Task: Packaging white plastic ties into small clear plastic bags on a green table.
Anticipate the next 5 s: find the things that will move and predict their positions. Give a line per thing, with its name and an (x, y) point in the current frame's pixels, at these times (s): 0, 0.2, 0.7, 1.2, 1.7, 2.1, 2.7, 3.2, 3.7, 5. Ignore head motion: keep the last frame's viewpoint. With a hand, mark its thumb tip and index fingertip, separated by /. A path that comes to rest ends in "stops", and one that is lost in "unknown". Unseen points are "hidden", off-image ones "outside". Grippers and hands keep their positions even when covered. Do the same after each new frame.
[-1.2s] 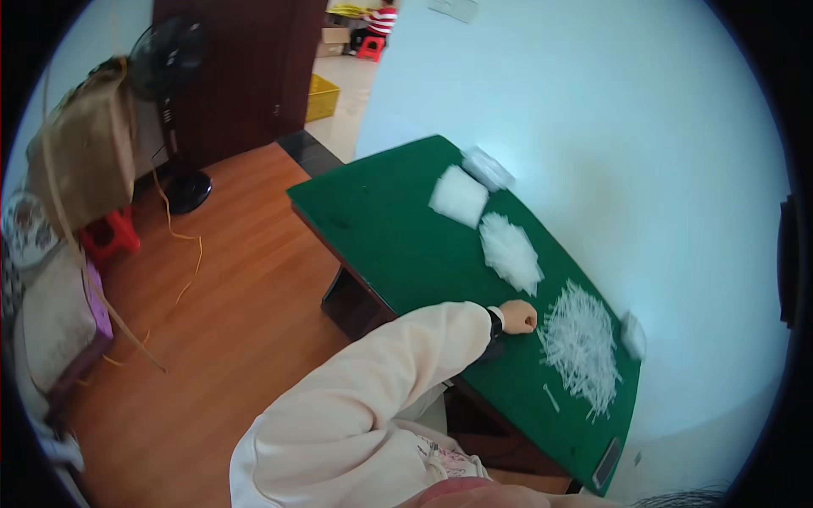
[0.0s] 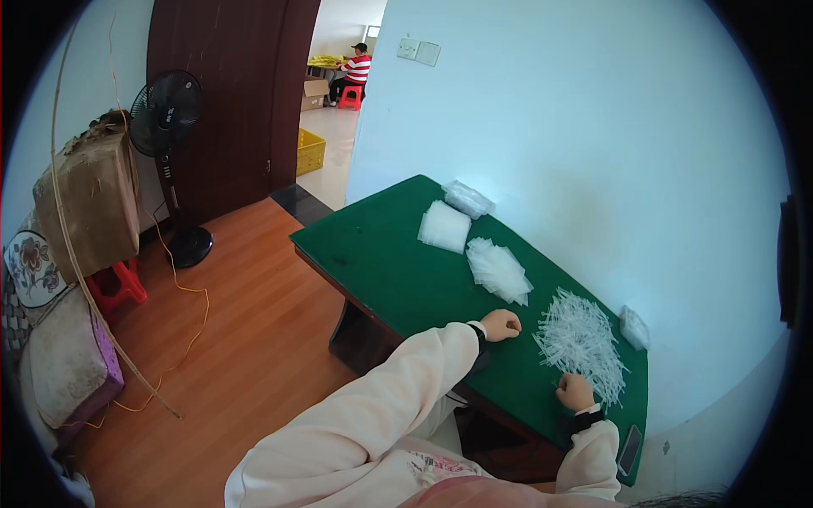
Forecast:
white plastic tie: (561, 384) (560, 361) (514, 339) hidden hidden hidden (524, 317) hidden hidden hidden
left hand: (517, 335)/(518, 330) (520, 334)/(521, 330) (521, 309)/(513, 319) (529, 320)/(531, 328) (525, 313)/(529, 320) (525, 304)/(530, 312) (527, 310)/(531, 318) (532, 327)/(535, 336) (525, 323)/(524, 330) (527, 308)/(531, 314)
right hand: (565, 387)/(566, 387) (563, 365)/(563, 353) (531, 323)/(529, 323) (547, 326)/(547, 324) (554, 342)/(551, 342) (548, 340)/(548, 341) (534, 332)/(539, 317) (539, 327)/(538, 324) (553, 352)/(554, 345) (540, 343)/(541, 342)

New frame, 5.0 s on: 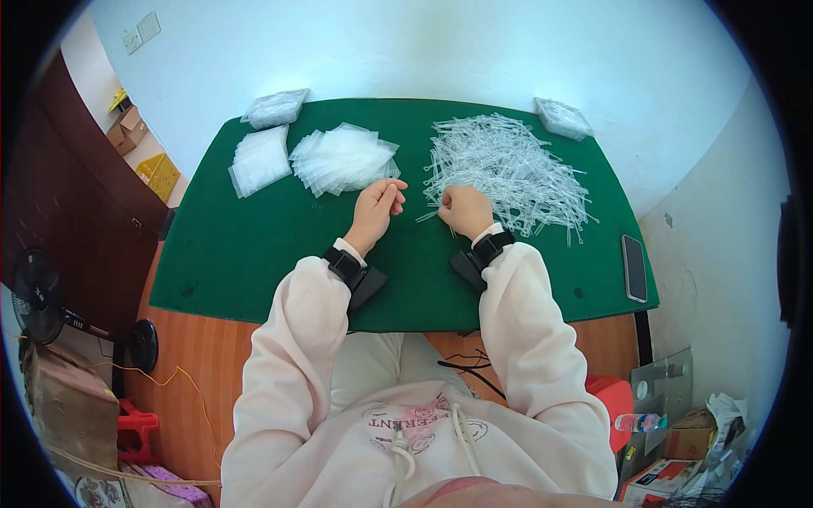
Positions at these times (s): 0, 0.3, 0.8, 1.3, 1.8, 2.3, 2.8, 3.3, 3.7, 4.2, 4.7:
small bunch of white plastic ties: (390, 185) (392, 186) (393, 187) (403, 190) (402, 188) (413, 198) (396, 189) (392, 186) (394, 186) (403, 195) (414, 197)
white plastic tie: hidden hidden (439, 187) (427, 197) (420, 213) (419, 199) hidden hidden hidden hidden hidden
left hand: (394, 186)/(405, 189) (396, 188)/(407, 190) (397, 188)/(408, 192) (404, 192)/(414, 199) (403, 192)/(413, 197) (414, 203)/(424, 210) (398, 193)/(406, 198) (394, 188)/(404, 191) (396, 189)/(406, 193) (405, 196)/(415, 202) (413, 203)/(423, 210)
right hand: (445, 208)/(446, 205) (451, 196)/(447, 185) (451, 192)/(446, 176) (435, 190)/(428, 189) (430, 187)/(425, 190) (425, 191)/(422, 189) (441, 194)/(442, 195) (438, 196)/(441, 197) (426, 199)/(425, 177) (429, 192)/(425, 179) (426, 192)/(424, 192)

